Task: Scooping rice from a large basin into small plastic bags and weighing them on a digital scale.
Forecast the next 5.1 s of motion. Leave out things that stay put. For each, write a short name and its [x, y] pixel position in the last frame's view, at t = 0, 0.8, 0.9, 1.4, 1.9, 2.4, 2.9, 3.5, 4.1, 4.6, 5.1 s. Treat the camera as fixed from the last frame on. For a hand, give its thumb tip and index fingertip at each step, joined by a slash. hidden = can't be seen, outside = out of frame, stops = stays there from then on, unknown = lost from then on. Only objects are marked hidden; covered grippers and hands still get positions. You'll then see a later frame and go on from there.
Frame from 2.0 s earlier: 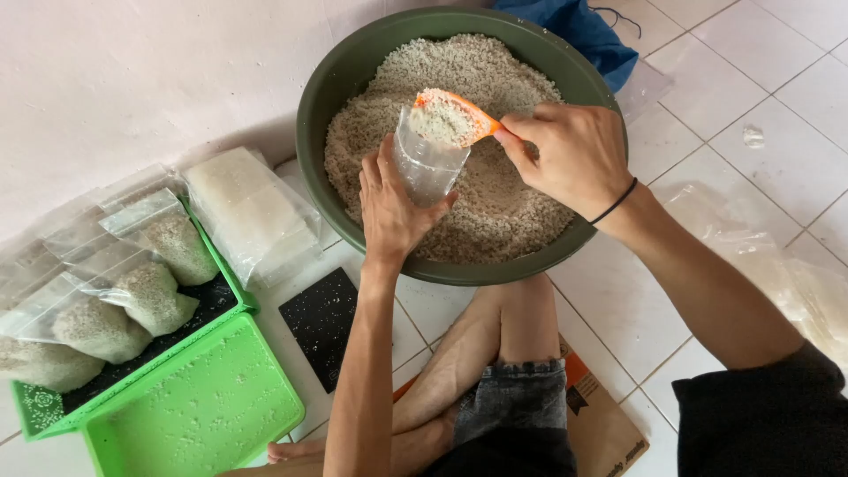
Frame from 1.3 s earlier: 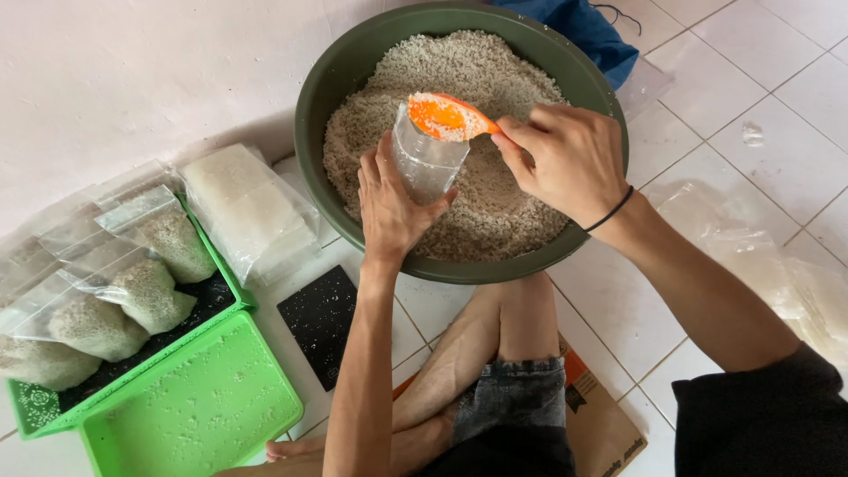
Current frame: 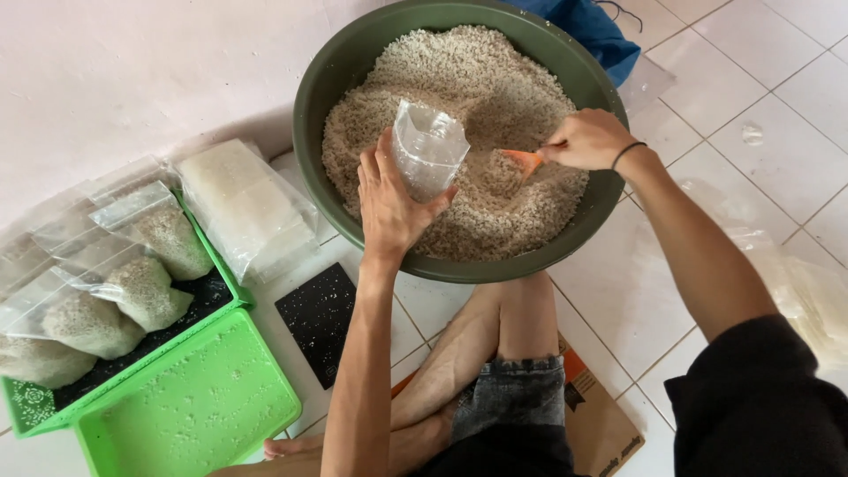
orange plastic rice scoop: [527, 162] [503, 101] [494, 104] [480, 109] [482, 114] [476, 115] [507, 78] [524, 151] [524, 159] [513, 95] [484, 110]
right hand: [548, 144]/[550, 159] [541, 104]/[534, 115] [535, 112]/[527, 118] [515, 117]/[509, 113] [518, 121]/[509, 117] [510, 127]/[510, 125] [544, 94]/[538, 94] [539, 150]/[559, 161] [546, 144]/[559, 166] [558, 95]/[545, 106] [522, 117]/[518, 110]

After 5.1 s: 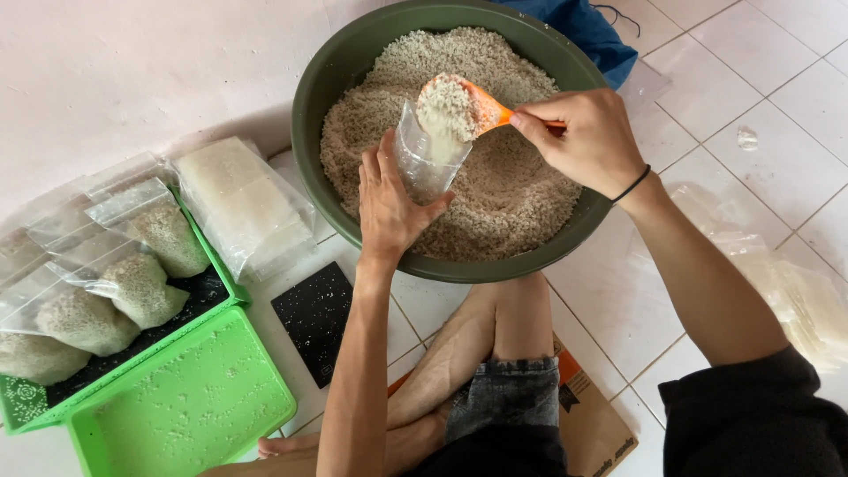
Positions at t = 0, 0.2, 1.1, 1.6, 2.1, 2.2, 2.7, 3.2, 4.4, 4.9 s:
orange plastic rice scoop: [484, 111] [483, 112] [478, 112] [503, 145] [527, 183] [527, 183] [527, 183] [527, 183] [526, 155] [513, 150]
small clear zip bag of rice: [429, 155] [429, 155] [429, 152] [426, 153] [413, 170] [402, 172] [378, 175] [378, 175] [415, 161] [421, 156]
left hand: [451, 196]/[390, 130] [452, 197]/[391, 131] [453, 197]/[390, 129] [451, 193]/[387, 129] [417, 170]/[383, 140] [358, 149]/[381, 142] [339, 165]/[340, 163] [333, 163]/[336, 163] [436, 205]/[396, 122] [442, 207]/[397, 123]
right hand: [521, 118]/[517, 112] [521, 117]/[515, 112] [511, 131]/[508, 125] [537, 153]/[530, 157] [442, 167]/[448, 156] [433, 167]/[439, 161] [408, 155]/[413, 153] [411, 158]/[414, 156] [543, 152]/[551, 143] [527, 138]/[548, 158]

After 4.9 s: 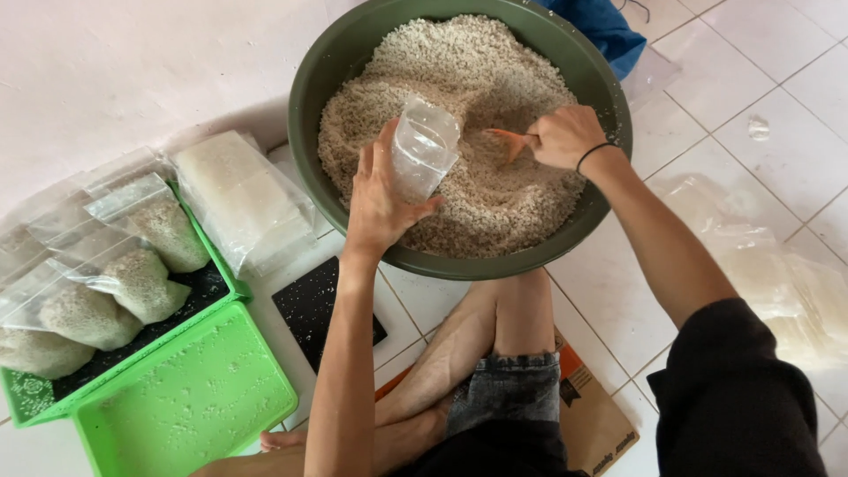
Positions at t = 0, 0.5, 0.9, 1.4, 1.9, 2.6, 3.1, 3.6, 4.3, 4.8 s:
orange plastic rice scoop: [518, 142] [525, 128] [503, 98] [483, 104] [478, 108] [510, 67] [537, 172] stops
small clear zip bag of rice: [423, 150] [428, 143] [428, 145] [428, 146] [428, 146] [426, 144] [412, 150] [392, 162] [377, 169] [401, 152]
left hand: [444, 201]/[398, 116] [462, 202]/[395, 122] [460, 207]/[392, 123] [447, 207]/[386, 122] [447, 204]/[386, 123] [450, 202]/[382, 126] [452, 213]/[378, 131] [357, 141]/[347, 140] [337, 156]/[332, 156] [404, 160]/[371, 123]
right hand: [533, 129]/[555, 150] [564, 124]/[555, 134] [547, 98]/[538, 110] [526, 107]/[523, 109] [515, 112]/[512, 113] [547, 85]/[547, 84] [435, 170]/[443, 152] [435, 128]/[444, 130] [414, 146]/[422, 147] [438, 167]/[437, 164]

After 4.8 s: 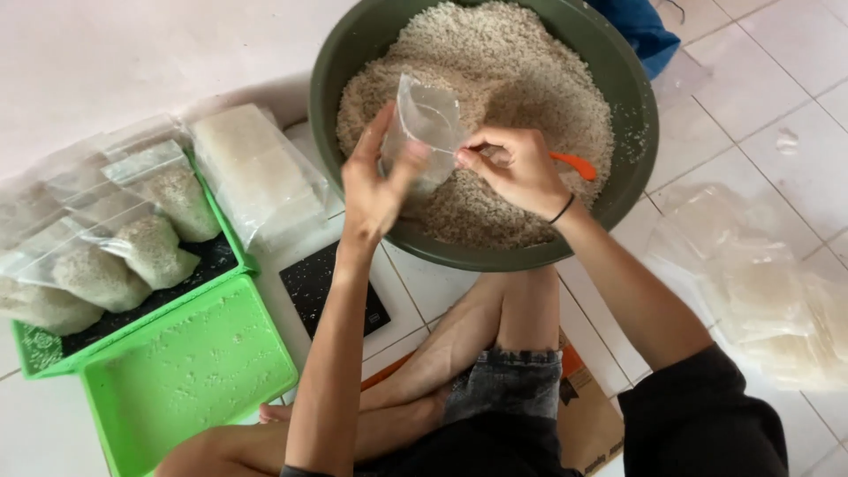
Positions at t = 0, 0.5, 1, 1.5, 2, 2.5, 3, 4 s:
orange plastic rice scoop: [563, 159] [549, 159] [569, 127] [533, 141] [556, 117] [544, 83] [522, 94] [509, 96]
small clear zip bag of rice: [424, 136] [457, 147] [452, 137] [433, 124] [451, 132] stops
left hand: [428, 143]/[395, 105] [467, 187]/[443, 105] [467, 167]/[441, 99] [465, 157]/[401, 82] [475, 199]/[435, 92] [482, 180]/[421, 106] stops
right hand: [460, 154]/[459, 151] [572, 148]/[575, 153] [588, 137]/[591, 109] [554, 141]/[574, 148] [597, 122]/[592, 147] [592, 91]/[579, 117] [561, 106]/[563, 118] [549, 118]/[552, 116]

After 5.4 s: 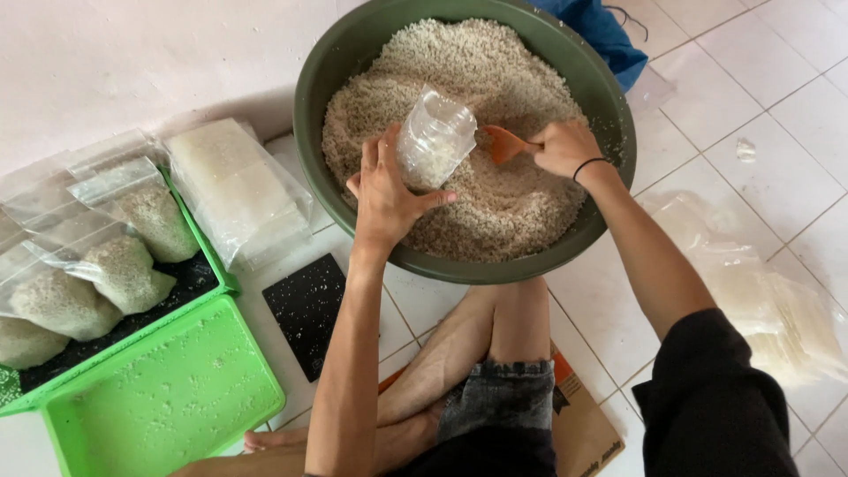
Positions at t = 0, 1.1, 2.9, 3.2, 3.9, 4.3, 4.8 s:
orange plastic rice scoop: [514, 144] [516, 103] [529, 171] stops
small clear zip bag of rice: [435, 142] [436, 141] [410, 142] [392, 158] [392, 164] [383, 145] [289, 148]
left hand: [463, 192]/[400, 123] [467, 191]/[404, 121] [443, 192]/[383, 129] [351, 131]/[367, 135] [344, 148]/[351, 151] [329, 148]/[324, 133] [211, 133]/[205, 130]
right hand: [535, 142]/[530, 145] [561, 124]/[548, 118] [432, 158]/[439, 154] [418, 158]/[427, 157] [429, 132]/[431, 141] [434, 119]/[432, 123] [341, 91]/[342, 93]

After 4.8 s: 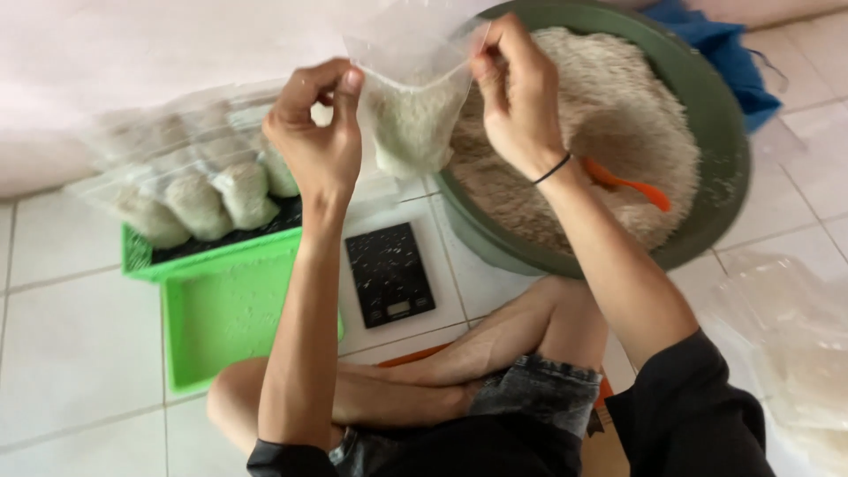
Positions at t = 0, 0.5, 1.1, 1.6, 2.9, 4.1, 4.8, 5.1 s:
orange plastic rice scoop: [623, 184] [623, 184] [623, 184] [623, 184] [623, 184] [623, 184] [623, 184] [627, 165]
small clear zip bag of rice: [415, 101] [351, 239] [371, 254] [382, 261] [386, 259] [466, 116] [523, 121] [528, 119]
left hand: [358, 75]/[354, 72] [328, 240]/[326, 240] [351, 263]/[348, 260] [332, 275]/[341, 265] [339, 294]/[342, 263] [421, 88]/[413, 84] [525, 160]/[491, 90] [529, 164]/[489, 89]
right hand: [472, 58]/[473, 59] [378, 216]/[377, 222] [403, 240]/[400, 238] [418, 249]/[414, 241] [413, 257]/[411, 251] [509, 111]/[517, 103] [562, 138]/[564, 131] [648, 152]/[650, 151]

